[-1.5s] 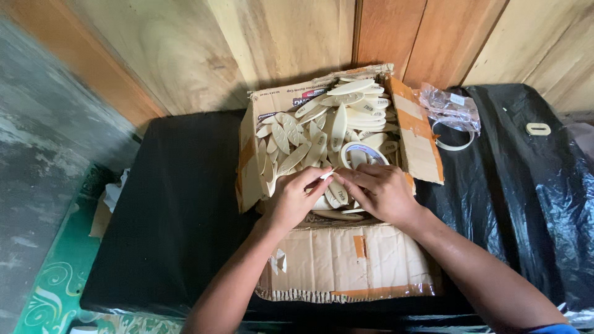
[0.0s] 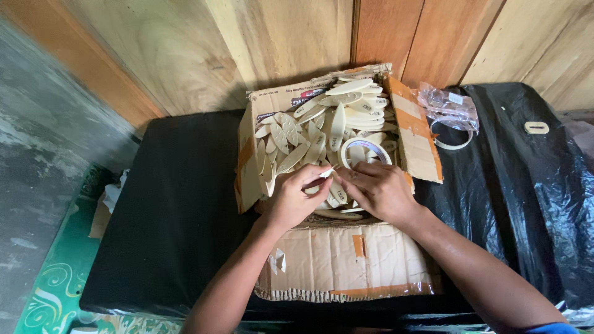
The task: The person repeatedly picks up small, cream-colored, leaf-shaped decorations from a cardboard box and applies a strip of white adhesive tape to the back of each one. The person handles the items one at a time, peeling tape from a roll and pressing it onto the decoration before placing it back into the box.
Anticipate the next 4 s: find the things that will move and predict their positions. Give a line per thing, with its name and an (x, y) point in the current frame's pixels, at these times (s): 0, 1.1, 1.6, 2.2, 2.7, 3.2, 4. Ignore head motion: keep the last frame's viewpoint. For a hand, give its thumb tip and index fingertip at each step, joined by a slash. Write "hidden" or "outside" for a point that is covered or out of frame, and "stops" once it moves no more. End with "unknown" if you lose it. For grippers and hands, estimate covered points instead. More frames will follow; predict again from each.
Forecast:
left hand: (330, 183)/(333, 171) (312, 168)/(321, 163) (311, 169)/(319, 165) (315, 170)/(322, 168) (317, 172)/(323, 168) (330, 180)/(326, 166) (318, 173)/(326, 167)
right hand: (341, 177)/(333, 174) (336, 172)/(339, 159) (342, 169)/(344, 142) (345, 170)/(350, 138) (344, 170)/(339, 150) (339, 176)/(330, 170) (340, 175)/(344, 147)

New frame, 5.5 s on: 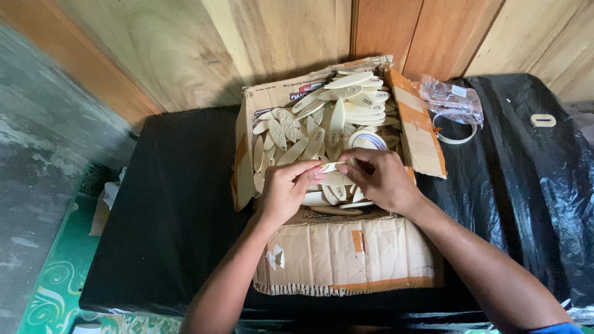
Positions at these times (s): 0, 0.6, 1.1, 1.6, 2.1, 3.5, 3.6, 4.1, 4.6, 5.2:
white adhesive tape roll: (367, 149) (366, 152) (374, 146) (368, 150) (368, 151) (366, 152) (365, 152) (379, 146) (366, 152) (366, 152)
left hand: (317, 171)/(326, 165) (321, 174)/(331, 167) (310, 167)/(322, 164) (311, 166)/(322, 165) (312, 166)/(323, 164) (322, 181)/(331, 178) (325, 180)/(332, 174) (315, 175)/(330, 169) (313, 171)/(329, 170) (317, 169)/(327, 175)
right hand: (343, 169)/(337, 159) (335, 177)/(328, 163) (343, 172)/(349, 142) (340, 166)/(341, 166) (343, 165)/(342, 167) (339, 174)/(329, 166) (338, 175)/(329, 166) (344, 169)/(343, 140) (340, 172)/(335, 173) (339, 171)/(335, 173)

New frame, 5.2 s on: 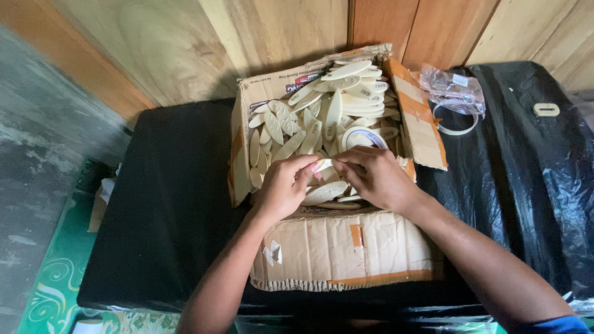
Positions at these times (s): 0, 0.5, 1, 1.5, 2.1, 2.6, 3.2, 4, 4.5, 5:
white adhesive tape roll: (364, 145) (363, 146) (360, 148) (356, 150) (366, 141) (361, 148) (362, 147) (362, 147) (362, 139) (374, 137)
cream leaf-shaped decoration: (317, 167) (313, 168) (329, 170) (323, 177) (307, 171) (305, 170) (316, 147) (346, 75) (341, 84) (341, 84)
left hand: (314, 163)/(324, 168) (322, 170)/(330, 167) (322, 173)/(328, 175) (324, 174)/(322, 187) (313, 155)/(319, 170) (313, 159)/(307, 185) (317, 150)/(318, 136) (348, 70)/(346, 61) (349, 131)/(345, 104) (333, 170)/(341, 173)
right hand: (336, 164)/(333, 166) (338, 165)/(334, 168) (337, 176)/(331, 169) (335, 175)/(328, 179) (341, 170)/(338, 172) (332, 177)/(335, 173) (334, 175)/(337, 173) (334, 174)/(335, 173) (342, 173)/(356, 115) (342, 162)/(353, 125)

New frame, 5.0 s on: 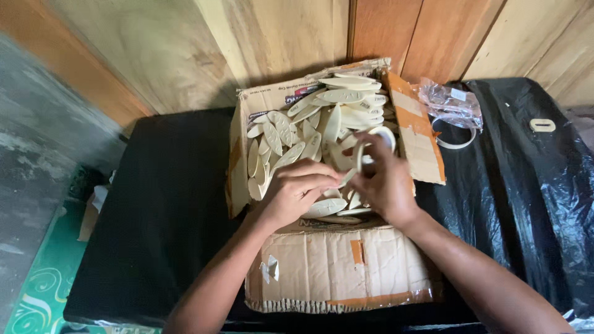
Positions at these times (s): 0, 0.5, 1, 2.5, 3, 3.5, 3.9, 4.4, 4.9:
white adhesive tape roll: (374, 150) (365, 147) (362, 155) (368, 151) (356, 153) (348, 160) (364, 124) (363, 127) (363, 132)
cream leaf-shaped decoration: hidden hidden hidden hidden (315, 159) (311, 142) (317, 140) (322, 144) (324, 149)
left hand: (332, 183)/(341, 187) (315, 167)/(325, 150) (272, 194)/(280, 189) (318, 174)/(308, 150) (314, 154)/(320, 127) (315, 146)/(319, 134) (311, 146)/(320, 130) (315, 153)/(327, 138) (322, 156)/(331, 140)
right hand: (341, 174)/(353, 137) (340, 166)/(334, 163) (340, 181)/(331, 176) (343, 171)/(339, 167) (341, 175)/(337, 171) (333, 198)/(324, 192) (337, 152)/(335, 153) (340, 152)/(338, 153) (339, 155)/(339, 156)

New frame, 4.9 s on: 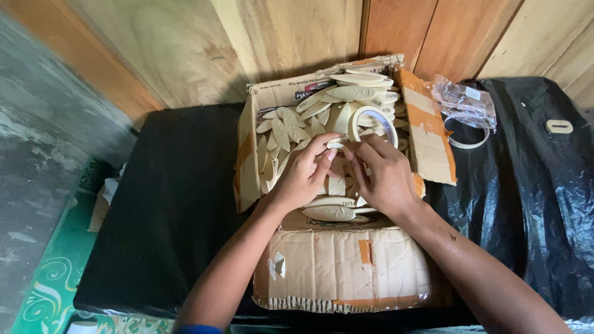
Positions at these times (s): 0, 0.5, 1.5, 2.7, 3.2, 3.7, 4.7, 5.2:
white adhesive tape roll: (374, 129) (374, 130) (373, 131) (374, 137) (385, 143) (376, 144) stops
left hand: (332, 152)/(341, 137) (333, 154)/(343, 137) (334, 154)/(344, 142) (330, 154)/(343, 144) (322, 149)/(335, 139) (321, 146)/(334, 144) (326, 149)/(337, 151) (331, 150)/(338, 142)

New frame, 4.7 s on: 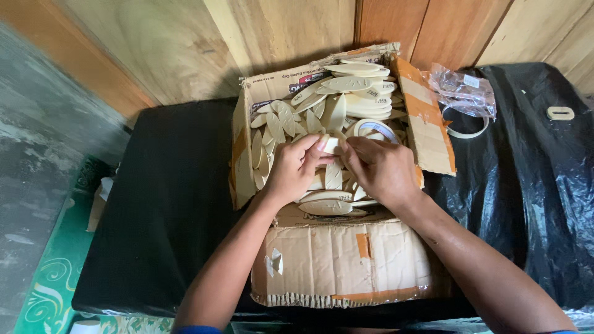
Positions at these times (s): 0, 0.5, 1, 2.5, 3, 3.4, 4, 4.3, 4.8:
white adhesive tape roll: (376, 138) (375, 136) (385, 135) (380, 133) (381, 133) (378, 133) (379, 129) (385, 130) (380, 135)
right hand: (344, 143)/(344, 145) (342, 155)/(340, 148) (341, 152)/(355, 133) (353, 144)/(344, 135) (348, 150)/(343, 144) (347, 154)/(338, 142) (347, 148)/(337, 133) (349, 149)/(346, 132) (353, 148)/(348, 141)

